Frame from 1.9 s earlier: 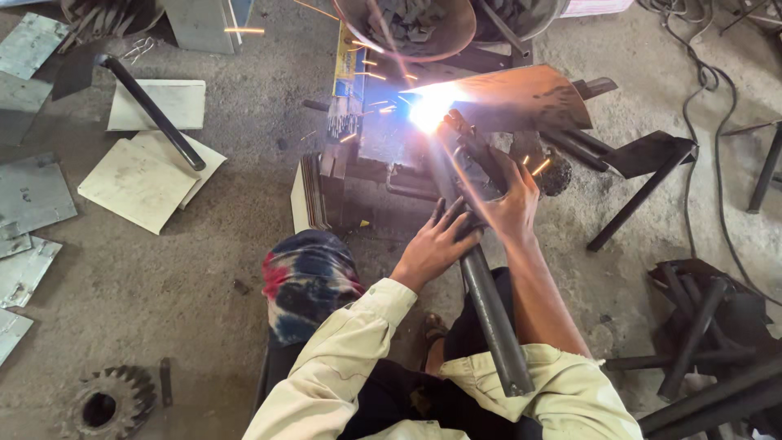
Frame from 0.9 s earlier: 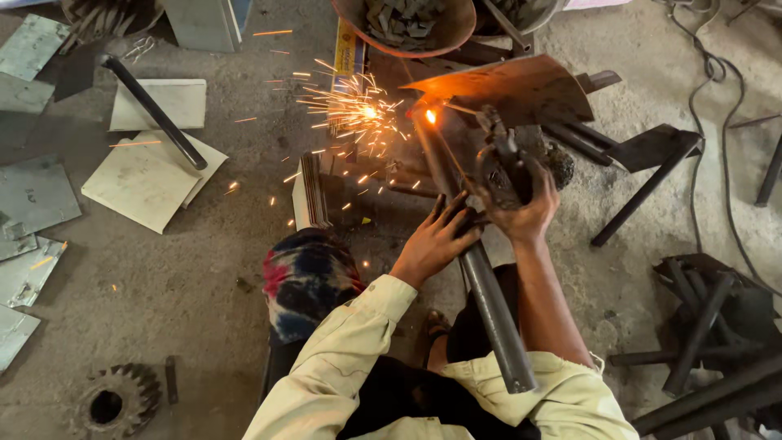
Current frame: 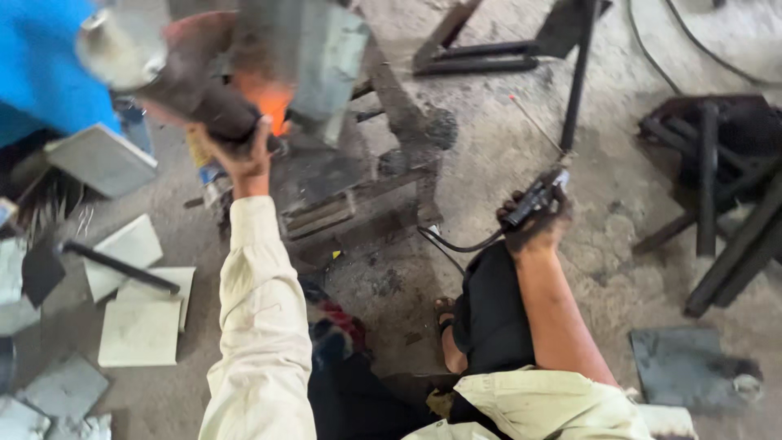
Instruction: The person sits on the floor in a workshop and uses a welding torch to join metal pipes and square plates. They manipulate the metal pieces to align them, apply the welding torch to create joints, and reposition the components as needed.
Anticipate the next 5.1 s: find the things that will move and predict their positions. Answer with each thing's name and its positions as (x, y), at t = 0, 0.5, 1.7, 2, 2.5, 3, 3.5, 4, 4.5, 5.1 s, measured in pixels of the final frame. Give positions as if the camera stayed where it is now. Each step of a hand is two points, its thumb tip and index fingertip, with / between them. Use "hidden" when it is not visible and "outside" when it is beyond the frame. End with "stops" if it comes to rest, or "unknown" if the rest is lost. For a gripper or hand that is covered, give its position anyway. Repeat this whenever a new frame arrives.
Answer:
welding torch (black electrode holder): (535, 202) (528, 229) (433, 214) (401, 217) (368, 212) (365, 228) (360, 243) (369, 212) (333, 227) (320, 223)
metal pipe with square plate: (226, 104) (398, 96) (585, 124) stops
metal pipe with square plate: (696, 369) (696, 369) (696, 369) (696, 369) (694, 423) (674, 408) (627, 349) (637, 356) (523, 234) (405, 106)
left hand: (268, 123)/(209, 107) (456, 76)/(433, 24) (412, 256)/(407, 235) (392, 253)/(381, 239) (368, 254)/(354, 238) (367, 272)/(352, 252) (364, 280)/(347, 264) (365, 262)/(351, 243) (342, 263)/(330, 251) (347, 265)/(331, 256)
right hand: (565, 193)/(533, 191) (559, 224)/(536, 217) (448, 218)/(437, 197) (514, 248)/(500, 227) (679, 437)/outside (654, 398)/(682, 395) (645, 384)/(671, 381) (714, 334)/(740, 338) unknown

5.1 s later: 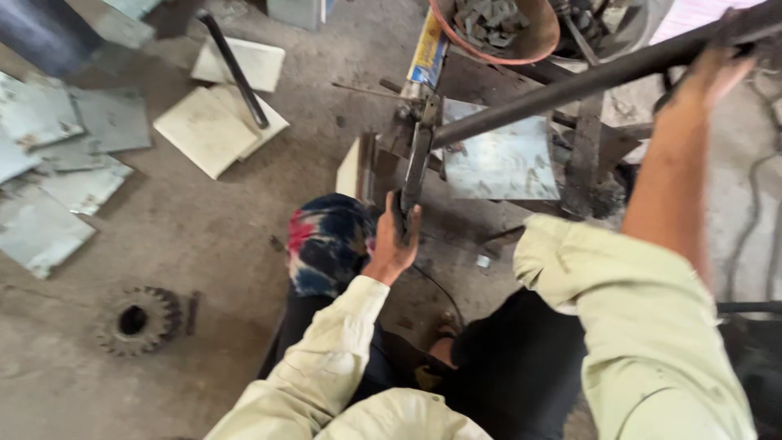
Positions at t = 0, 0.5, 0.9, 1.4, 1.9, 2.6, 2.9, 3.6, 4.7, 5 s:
welding torch (black electrode holder): (417, 161) (481, 241) (550, 242) (571, 240) (584, 238) (519, 210) (515, 212) (517, 192) (499, 180) (507, 182)
metal pipe with square plate: (525, 120) (475, 116) (475, 116) (475, 101) (477, 122) (417, 108) (418, 132) (428, 138) (410, 131) (404, 122)
left hand: (418, 207)/(407, 194) (466, 264)/(457, 246) (475, 254)/(475, 230) (529, 92)/(515, 35) (500, 122)/(523, 80) (480, 116)/(471, 89) (420, 146)/(407, 136) (385, 191)/(367, 188) (388, 188)/(379, 186) (389, 187)/(379, 186)
right hand: (735, 21)/(741, 33) (486, 255)/(470, 239) (535, 252)/(526, 248) (558, 241)/(549, 241) (564, 242)/(578, 240) (503, 212)/(515, 212) (493, 213)/(509, 216) (487, 191)/(513, 195) (459, 191)/(499, 187) (472, 192)/(502, 187)

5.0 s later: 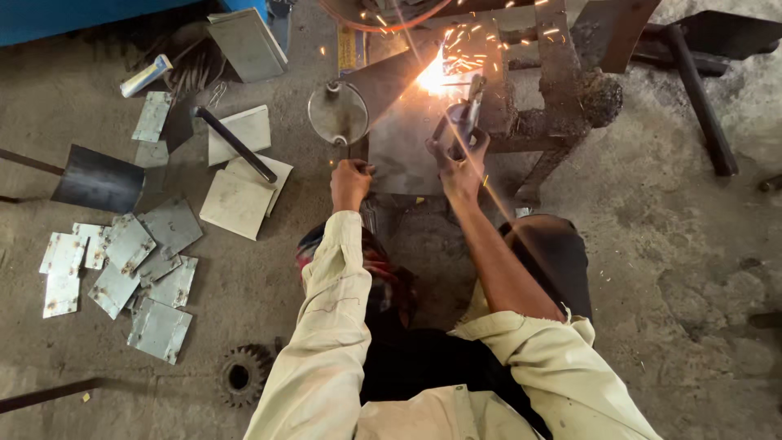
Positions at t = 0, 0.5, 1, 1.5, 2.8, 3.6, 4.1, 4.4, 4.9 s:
welding torch (black electrode holder): (464, 120) (465, 119) (471, 122) (465, 116) (457, 118) (458, 119) (458, 119) (457, 120) (512, 109)
metal pipe with square plate: (385, 100) (384, 99) (386, 99) (403, 103) (414, 94) (419, 92) (426, 89) (430, 90) (456, 62)
left hand: (372, 167)/(365, 169) (372, 167)/(349, 170) (374, 167)/(353, 169) (376, 164)/(355, 166) (376, 164)/(360, 165) (377, 161)/(370, 161) (377, 162)/(369, 161) (376, 161)/(370, 163) (395, 166)/(391, 174)
right hand: (430, 143)/(465, 126) (428, 146)/(465, 128) (433, 143)/(465, 122) (433, 143)/(463, 124) (424, 148)/(459, 132) (426, 150)/(458, 132) (425, 151)/(458, 130) (427, 149)/(463, 127) (505, 142)/(514, 125)

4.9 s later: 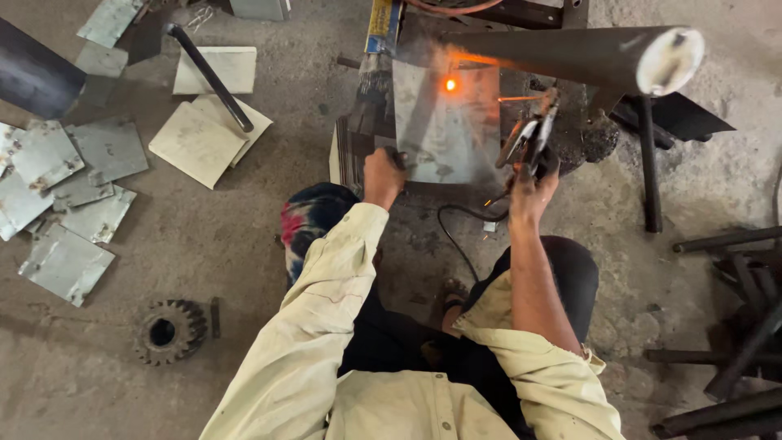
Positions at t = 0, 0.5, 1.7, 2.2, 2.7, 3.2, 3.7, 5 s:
welding torch (black electrode holder): (535, 134) (452, 114) (456, 110) (457, 113) stops
metal pipe with square plate: (495, 76) (506, 69) (509, 75) (512, 76) (512, 76) (511, 78) stops
left hand: (405, 155)/(397, 162) (419, 152)/(415, 155) (425, 154)/(419, 161) stops
right hand: (520, 162)/(532, 149) (473, 140)/(462, 117) (473, 143)/(472, 116) (473, 142)/(472, 115) (471, 138)/(471, 111) (471, 154)/(471, 118) (471, 145)/(470, 115) (474, 148)/(470, 128)

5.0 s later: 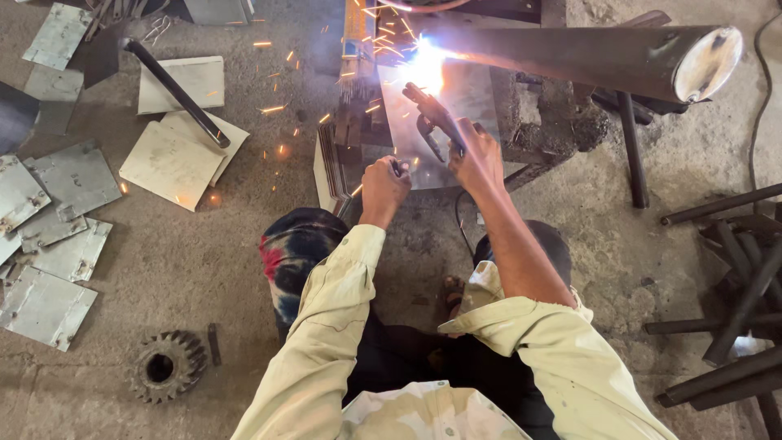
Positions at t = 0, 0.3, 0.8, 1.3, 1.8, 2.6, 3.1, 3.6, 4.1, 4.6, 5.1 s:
welding torch (black electrode holder): (436, 117) (437, 117) (441, 114) (450, 123) (614, 153) (610, 168) (658, 181) (619, 143) (516, 124) (511, 130) (510, 124)
metal pipe with square plate: (486, 73) (485, 73) (486, 73) (486, 71) (489, 74) (520, 64) (525, 38) (451, 43) (423, 92) (379, 84) (379, 99)
left hand: (405, 164)/(400, 169) (404, 163)/(398, 171) (405, 164)/(398, 172) (406, 165)/(399, 170) (398, 164)/(387, 167) (520, 56)/outside outside (455, 30)/(396, 12) (410, 122)/(380, 100) (363, 99)/(315, 84) (355, 120)/(312, 105)
right hand: (457, 149)/(452, 128) (460, 135)/(452, 136) (459, 144)/(460, 130) (466, 147)/(473, 122) (642, 149)/(610, 136) (629, 148)/(610, 154) (683, 174)/(655, 176) (604, 154)/(602, 139) (484, 159)/(520, 135) (476, 162)/(524, 125) (478, 162)/(524, 117)

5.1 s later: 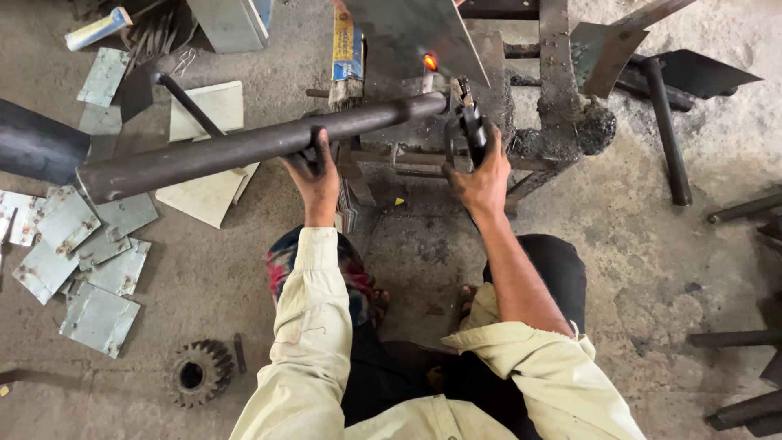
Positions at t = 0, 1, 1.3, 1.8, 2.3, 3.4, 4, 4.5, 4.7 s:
left hand: (326, 137)/(288, 127) (307, 167)/(300, 124) (309, 169)/(312, 136) (311, 164)/(308, 132) (307, 153)/(306, 127) (304, 150)/(309, 123) stops

